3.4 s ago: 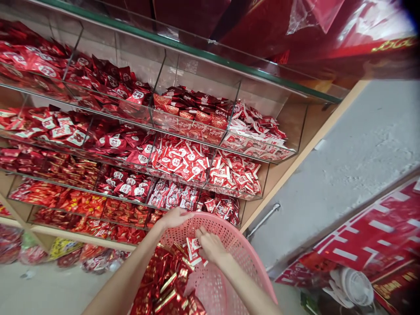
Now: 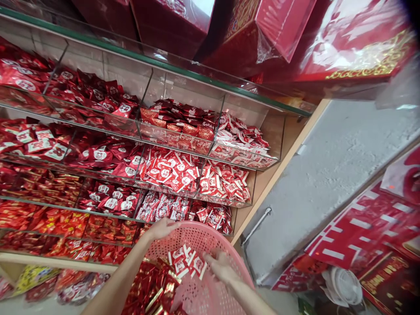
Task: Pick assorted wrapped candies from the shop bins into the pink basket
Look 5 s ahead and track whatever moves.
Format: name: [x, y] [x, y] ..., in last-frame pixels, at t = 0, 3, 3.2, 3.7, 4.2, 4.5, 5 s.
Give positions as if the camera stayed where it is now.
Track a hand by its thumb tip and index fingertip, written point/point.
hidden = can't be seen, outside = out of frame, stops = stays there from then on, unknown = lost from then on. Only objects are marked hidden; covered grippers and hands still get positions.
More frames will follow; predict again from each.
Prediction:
pink perforated plastic basket: [189, 282] [197, 288] [195, 287] [196, 287] [191, 278] [190, 274] [193, 281]
red candy packet with round white logo: hidden [179, 204] [180, 199] [192, 206] [172, 163] hidden hidden
left hand: [181, 223]/[169, 231] [179, 226]/[172, 236] [176, 226]/[166, 236] [177, 227]/[168, 237] [173, 229]/[166, 240] [173, 226]/[164, 236] [177, 226]/[166, 234]
right hand: [204, 250]/[206, 252] [194, 218]/[186, 209] [193, 212]/[187, 203] [203, 219]/[197, 210] [170, 162]/[168, 163] [159, 165]/[162, 153] [223, 191]/[220, 187]

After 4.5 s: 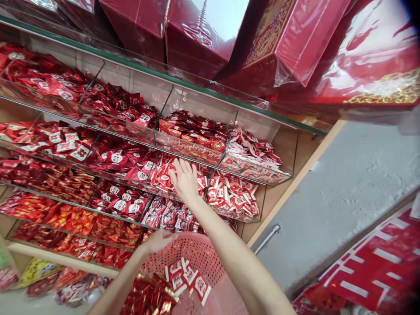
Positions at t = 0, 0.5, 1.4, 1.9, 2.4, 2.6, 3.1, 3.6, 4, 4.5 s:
pink perforated plastic basket: [192, 289] [194, 297] [195, 301] [192, 313] outside outside outside outside outside outside
red candy packet with white ends: hidden hidden [239, 193] [219, 234] [196, 299] [195, 305] [192, 309] [189, 313] stops
left hand: [178, 234]/[168, 244] [182, 234]/[170, 242] [183, 236]/[175, 246] [183, 236]/[179, 244] stops
right hand: [171, 172]/[174, 160] [232, 204]/[229, 199] [237, 188]/[234, 192] [231, 233]/[227, 234] [200, 282]/[204, 288] [198, 289]/[202, 295] unknown

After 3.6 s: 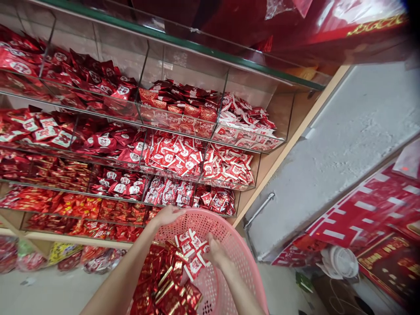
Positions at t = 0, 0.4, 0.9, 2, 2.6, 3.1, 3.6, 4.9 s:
pink perforated plastic basket: [199, 273] [200, 271] [199, 266] [201, 263] [200, 266] [200, 263] [200, 259] [199, 267]
red candy packet with white ends: hidden hidden hidden [222, 183] [207, 221] [195, 249] stops
red candy packet with white ends: hidden hidden hidden hidden hidden hidden [226, 172] [203, 230]
right hand: [207, 254]/[207, 241] [204, 247]/[206, 246] [196, 255]/[200, 253] [235, 189]/[232, 189] unknown

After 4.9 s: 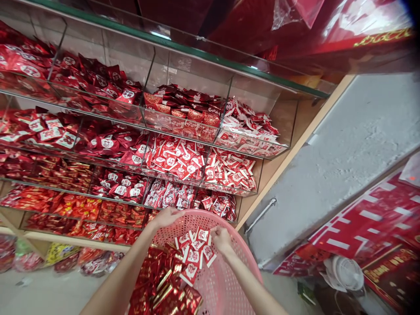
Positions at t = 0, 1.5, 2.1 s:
right hand: [212, 231]/[210, 235] [187, 247]/[185, 249] [158, 310]/[157, 310]

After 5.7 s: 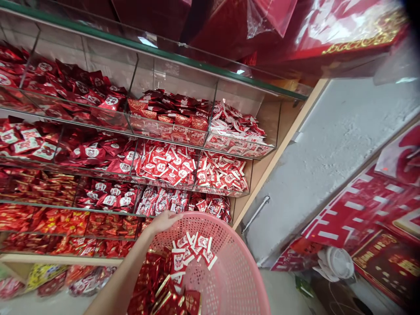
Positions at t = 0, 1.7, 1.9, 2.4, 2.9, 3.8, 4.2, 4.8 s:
red candy packet with white ends: hidden [204, 173] [206, 173] [223, 173] [217, 206] [181, 244] [179, 248] [179, 248]

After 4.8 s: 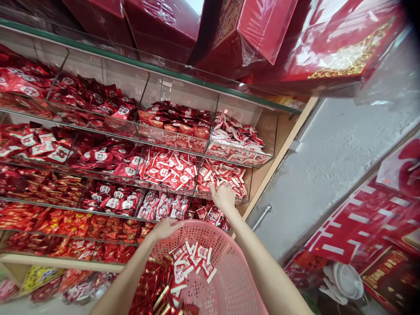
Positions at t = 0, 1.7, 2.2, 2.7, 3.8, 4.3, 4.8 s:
red candy packet with white ends: [217, 185] [191, 274] [195, 273] stops
red candy packet with white ends: hidden hidden hidden hidden [230, 184] [213, 210] [194, 243]
right hand: [210, 184]/[214, 195] [196, 271]/[201, 275] [218, 216]/[216, 223] [234, 189]/[223, 184] [234, 188]/[229, 179] [216, 214]/[212, 200] [196, 250]/[193, 240]

